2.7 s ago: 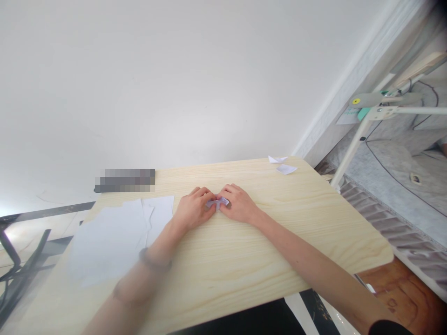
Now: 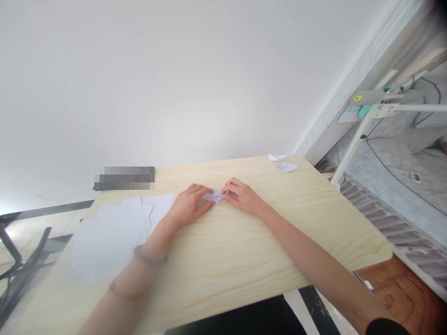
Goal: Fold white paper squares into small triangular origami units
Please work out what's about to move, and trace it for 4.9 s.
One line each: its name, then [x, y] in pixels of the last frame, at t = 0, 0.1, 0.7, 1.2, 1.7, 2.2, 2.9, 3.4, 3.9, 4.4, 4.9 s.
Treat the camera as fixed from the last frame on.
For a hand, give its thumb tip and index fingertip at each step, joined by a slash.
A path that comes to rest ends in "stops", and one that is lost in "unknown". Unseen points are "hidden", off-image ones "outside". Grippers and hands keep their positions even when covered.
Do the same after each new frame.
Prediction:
small folded white paper origami unit: [215, 195] [215, 196] [217, 198] [217, 198] [217, 192] [218, 190] [258, 175] [290, 176] stops
left hand: [213, 202]/[215, 194] [213, 202]/[215, 196] [215, 202]/[217, 198] [215, 202]/[217, 197] [213, 196]/[212, 190] [206, 190]/[209, 189] [211, 195]/[215, 193] [215, 198]/[218, 193] [215, 199]/[218, 193] [214, 200]/[212, 186] [161, 208]/[160, 193]
right hand: [226, 196]/[222, 196] [225, 197]/[221, 194] [219, 202]/[216, 197] [219, 203]/[216, 197] [224, 195]/[222, 191] [231, 187]/[226, 187] [272, 172]/[268, 171] [302, 175]/[301, 173] [287, 169]/[286, 165] [225, 196]/[225, 181] [226, 195]/[225, 181]

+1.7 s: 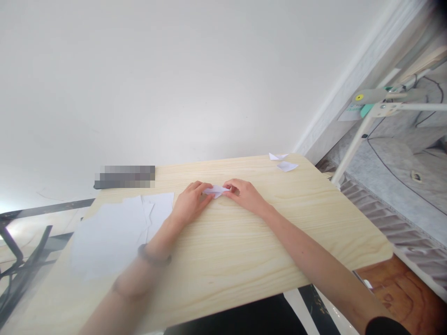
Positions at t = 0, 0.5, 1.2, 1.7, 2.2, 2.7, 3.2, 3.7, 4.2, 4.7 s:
small folded white paper origami unit: [218, 191] [219, 189] [259, 174] [291, 175] stops
left hand: [214, 195]/[213, 189] [207, 189]/[210, 188] [212, 195]/[216, 192] [215, 197]/[219, 192] [216, 198]/[219, 192] [215, 199]/[212, 185] [162, 207]/[161, 191] [169, 203]/[170, 193] [167, 213]/[171, 190] [151, 213]/[152, 197]
right hand: [225, 194]/[223, 190] [232, 186]/[227, 186] [273, 171]/[269, 170] [303, 174]/[302, 173] [288, 168]/[287, 165] [226, 195]/[226, 180] stops

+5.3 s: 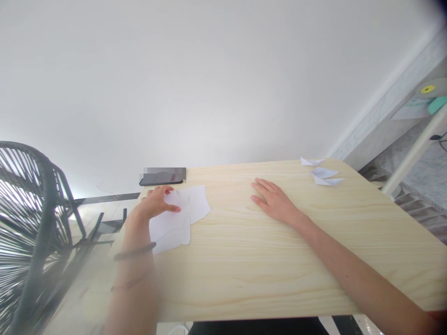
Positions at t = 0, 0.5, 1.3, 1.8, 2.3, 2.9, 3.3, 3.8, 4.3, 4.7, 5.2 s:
white paper sheet: [172, 223] [170, 223] [166, 214] [219, 201] [246, 196] [251, 203] [247, 201] stops
left hand: [178, 207]/[173, 191] [176, 205]/[177, 193] [178, 188]/[181, 180] [216, 177]/[216, 170] [238, 194]/[237, 186] [236, 194]/[237, 201] [222, 179]/[235, 189] [237, 193]/[236, 190] stops

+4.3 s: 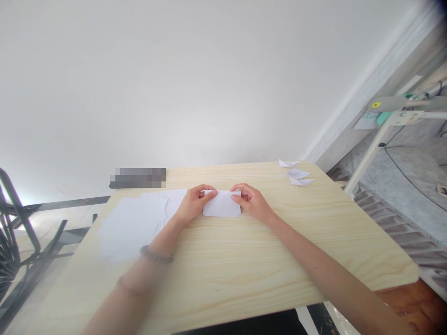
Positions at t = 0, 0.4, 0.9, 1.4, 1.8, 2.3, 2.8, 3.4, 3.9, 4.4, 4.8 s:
white paper sheet: [222, 204] [222, 204] [222, 204] [223, 204] [223, 204] [222, 204] [223, 206] [225, 210] [226, 215] [221, 205] [225, 209]
left hand: [217, 193]/[217, 193] [217, 194]/[218, 190] [216, 194]/[218, 191] [217, 193]/[218, 192] [216, 193]/[218, 192] [217, 193]/[217, 193] [218, 195]/[218, 194] [223, 197]/[222, 198] [226, 199]/[224, 201] [218, 193]/[216, 193] [222, 196]/[220, 196]
right hand: [235, 198]/[232, 193] [234, 199]/[231, 192] [235, 197]/[232, 191] [235, 198]/[231, 190] [235, 200]/[231, 191] [235, 200]/[230, 191] [235, 201]/[229, 192] [229, 197]/[226, 198] [230, 201]/[229, 203] [244, 197]/[245, 200] [234, 195]/[230, 198]

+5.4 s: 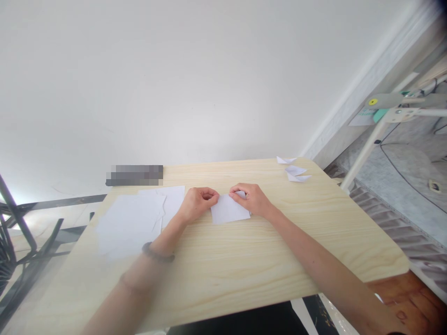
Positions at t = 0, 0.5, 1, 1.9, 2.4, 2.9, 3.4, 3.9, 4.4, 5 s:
white paper sheet: [229, 208] [234, 208] [226, 215] [224, 210] [224, 210] [228, 207] [224, 212] [223, 216] [226, 213] [232, 207]

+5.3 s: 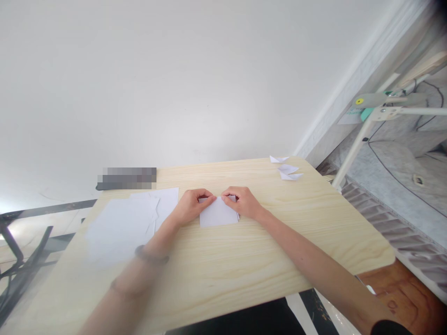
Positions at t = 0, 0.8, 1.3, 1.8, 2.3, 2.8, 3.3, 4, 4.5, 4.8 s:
white paper sheet: [219, 212] [220, 205] [217, 205] [217, 205] [216, 205] [215, 209] [218, 212] [216, 218] [217, 223] [219, 222]
left hand: [214, 198]/[214, 202] [214, 203]/[217, 195] [212, 201]/[216, 192] [213, 201]/[217, 193] [212, 198]/[215, 193] [214, 200]/[213, 196] [216, 198]/[216, 200] [216, 203]/[216, 206] [220, 205]/[219, 214] [215, 206]/[214, 215]
right hand: [225, 199]/[222, 201] [226, 194]/[224, 193] [227, 200]/[219, 196] [228, 201]/[219, 198] [230, 203]/[222, 202] [225, 201]/[223, 204] [224, 199]/[222, 200] [230, 204]/[229, 207] [226, 205]/[225, 210] [225, 205]/[226, 209]

